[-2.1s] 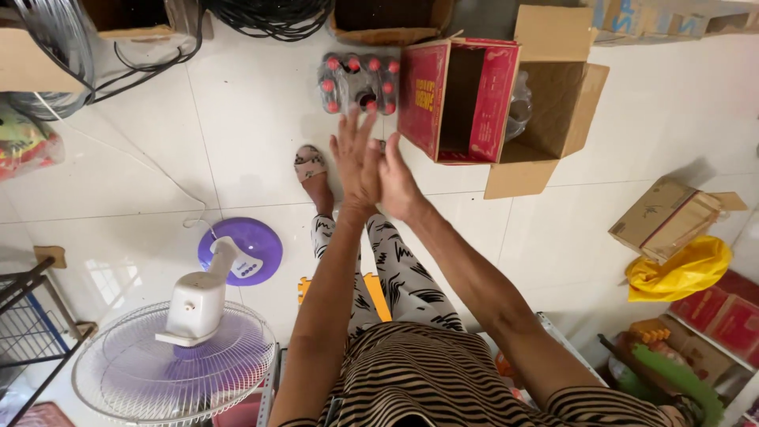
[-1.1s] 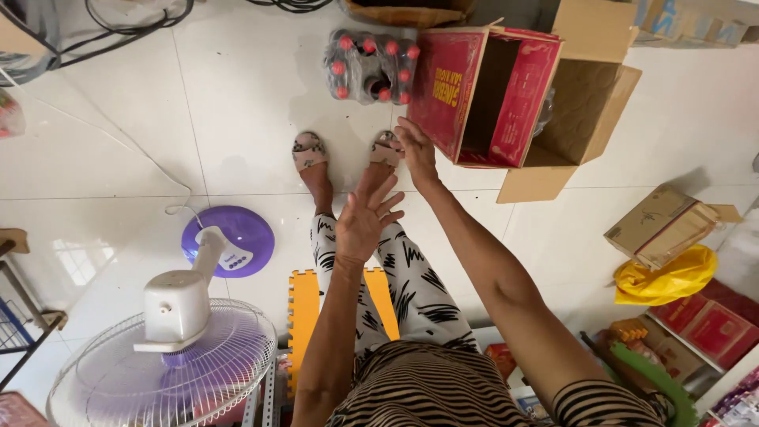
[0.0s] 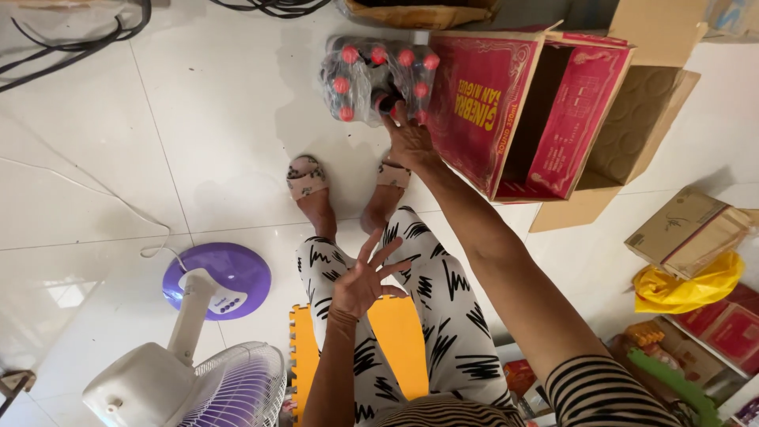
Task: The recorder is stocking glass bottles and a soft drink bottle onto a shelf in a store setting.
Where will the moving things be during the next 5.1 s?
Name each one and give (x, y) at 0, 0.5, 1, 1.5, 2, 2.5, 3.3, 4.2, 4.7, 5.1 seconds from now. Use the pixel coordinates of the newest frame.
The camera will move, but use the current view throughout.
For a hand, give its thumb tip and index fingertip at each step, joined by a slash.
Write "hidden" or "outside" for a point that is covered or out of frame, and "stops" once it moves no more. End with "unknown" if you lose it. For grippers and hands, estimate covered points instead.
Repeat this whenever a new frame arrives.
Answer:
small Coca-Cola bottle with red cap: (390, 106) (388, 102) (387, 99) (376, 94) (378, 128) (422, 208) outside hidden hidden hidden
left hand: (359, 263)/(380, 230) (362, 264)/(383, 227) (364, 257)/(385, 222) (365, 256)/(385, 223) (339, 275)/(355, 241) (360, 299)/(325, 239) outside unknown
right hand: (398, 147)/(384, 111) (398, 135)/(383, 109) (384, 120)/(385, 114) (386, 111)/(379, 99) (396, 149)/(403, 133) (485, 234)/(501, 212) unknown

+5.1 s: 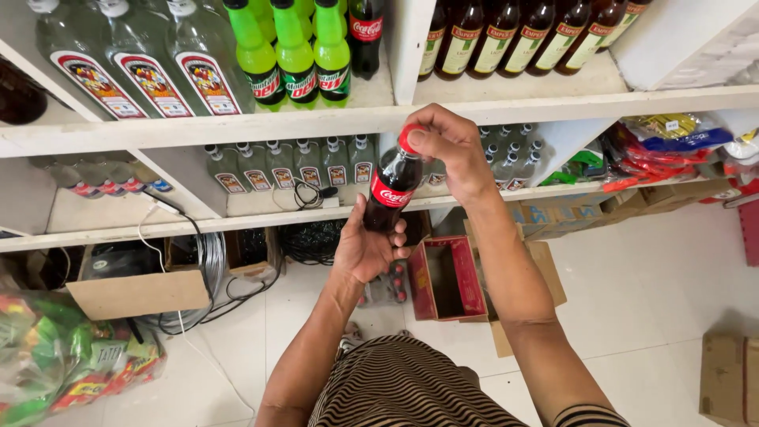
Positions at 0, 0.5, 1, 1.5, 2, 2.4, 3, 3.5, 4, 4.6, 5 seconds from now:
small Coca-Cola bottle with red cap: (394, 184) (376, 170) (371, 160) (365, 144) (367, 126) (363, 128) (365, 104) (368, 76) (371, 59) stops
left hand: (356, 196)/(395, 205) (345, 185)/(384, 193) (341, 171)/(377, 186) (334, 153)/(366, 167) (339, 146)/(357, 140) (339, 148)/(355, 150) (328, 136)/(344, 123) (348, 122)/(351, 106) (361, 114)/(361, 97) (367, 111)/(362, 94) (369, 106)/(363, 90)
right hand: (414, 136)/(407, 133) (415, 110)/(391, 112) (372, 133)/(385, 118) (367, 120)/(382, 106) (369, 91)/(384, 83) (362, 92)/(373, 81) (367, 81)/(383, 69) (379, 58)/(396, 41) (376, 38)/(393, 23) (370, 32)/(386, 16) (368, 33)/(383, 19)

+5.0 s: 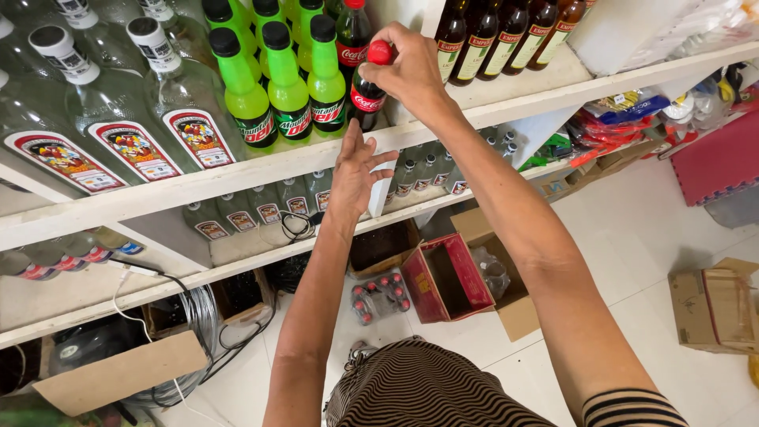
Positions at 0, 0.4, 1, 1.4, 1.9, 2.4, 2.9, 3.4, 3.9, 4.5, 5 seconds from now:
small Coca-Cola bottle with red cap: (368, 91) (365, 85) (364, 81) (359, 79) (356, 74) (362, 71) stops
left hand: (371, 140)/(354, 122) (371, 137)/(353, 118) (372, 136)/(355, 117) (374, 135)/(354, 117) (378, 131)/(353, 112) (373, 134)/(352, 114) (374, 142)/(352, 113) (374, 151)/(351, 110) (376, 156)/(356, 108) stops
right hand: (362, 67)/(375, 51) (359, 55)/(368, 32) (358, 46)/(368, 13) (356, 49)/(366, 6) (350, 42)/outside (358, 84)/(393, 27) (366, 105)/(389, 67) (369, 113)/(383, 78) (371, 119)/(381, 93) (371, 120)/(373, 104) (371, 121)/(373, 104)

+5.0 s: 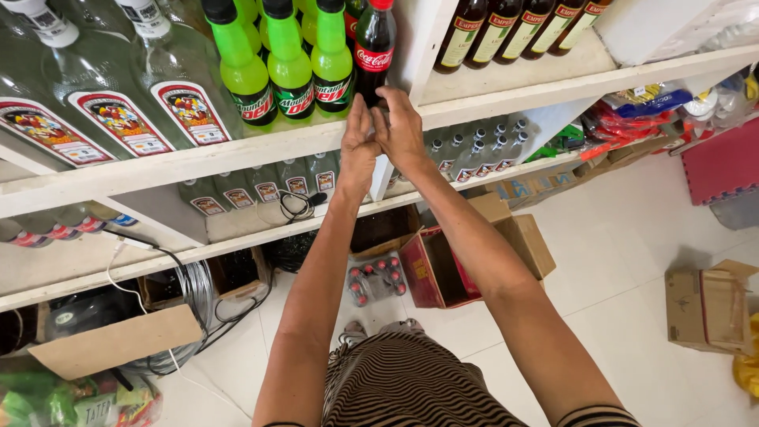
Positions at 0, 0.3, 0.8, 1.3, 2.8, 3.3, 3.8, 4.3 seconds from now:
left hand: (380, 148)/(358, 94) (381, 151)/(357, 94) (380, 152)/(356, 95) (379, 151)/(356, 94) (377, 139)/(355, 90) (372, 133)/(373, 138) unknown
right hand: (377, 106)/(380, 87) (382, 108)/(378, 87) (374, 111)/(377, 87) (374, 111)/(377, 87) (378, 130)/(376, 97) (393, 155)/(384, 142) (403, 185)/(397, 152) (416, 232)/(413, 199)

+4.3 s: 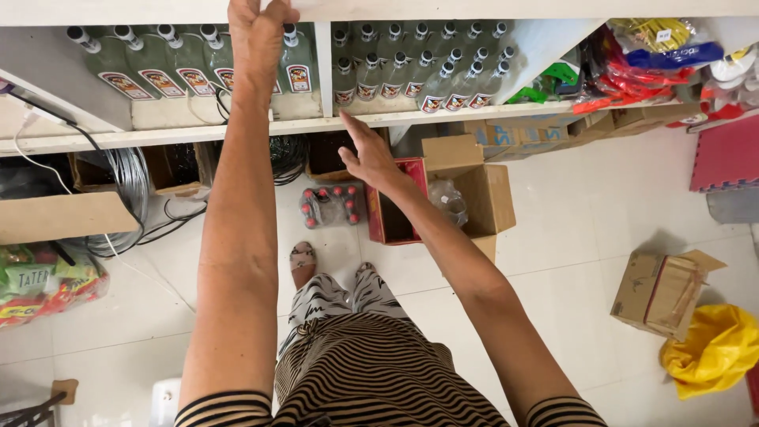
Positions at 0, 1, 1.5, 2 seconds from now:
right hand: (342, 150)/(344, 110) (334, 207)/(333, 184) (348, 218)/(350, 205) (351, 223)/(351, 227)

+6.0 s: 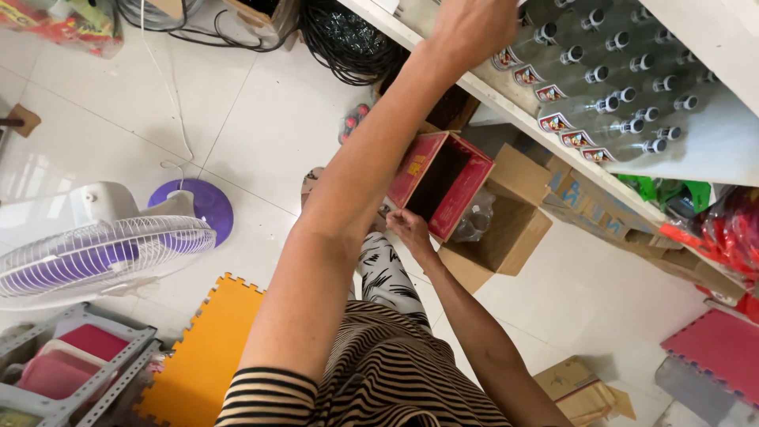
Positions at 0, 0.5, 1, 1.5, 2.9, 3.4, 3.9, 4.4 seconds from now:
flat rectangular cardboard sheet: (160, 6) (160, 6) (160, 6) (160, 6) outside outside hidden hidden
left hand: (492, 18)/(502, 6) (345, 192)/(337, 165) (316, 177)/(306, 161) (249, 176)/(269, 169) (111, 47)/(128, 46) (124, 27)/(119, 26) unknown
right hand: (387, 220)/(387, 218) (391, 205)/(386, 207) (335, 156)/(340, 169) (212, 46)/(207, 26) outside/(222, 3) outside unknown

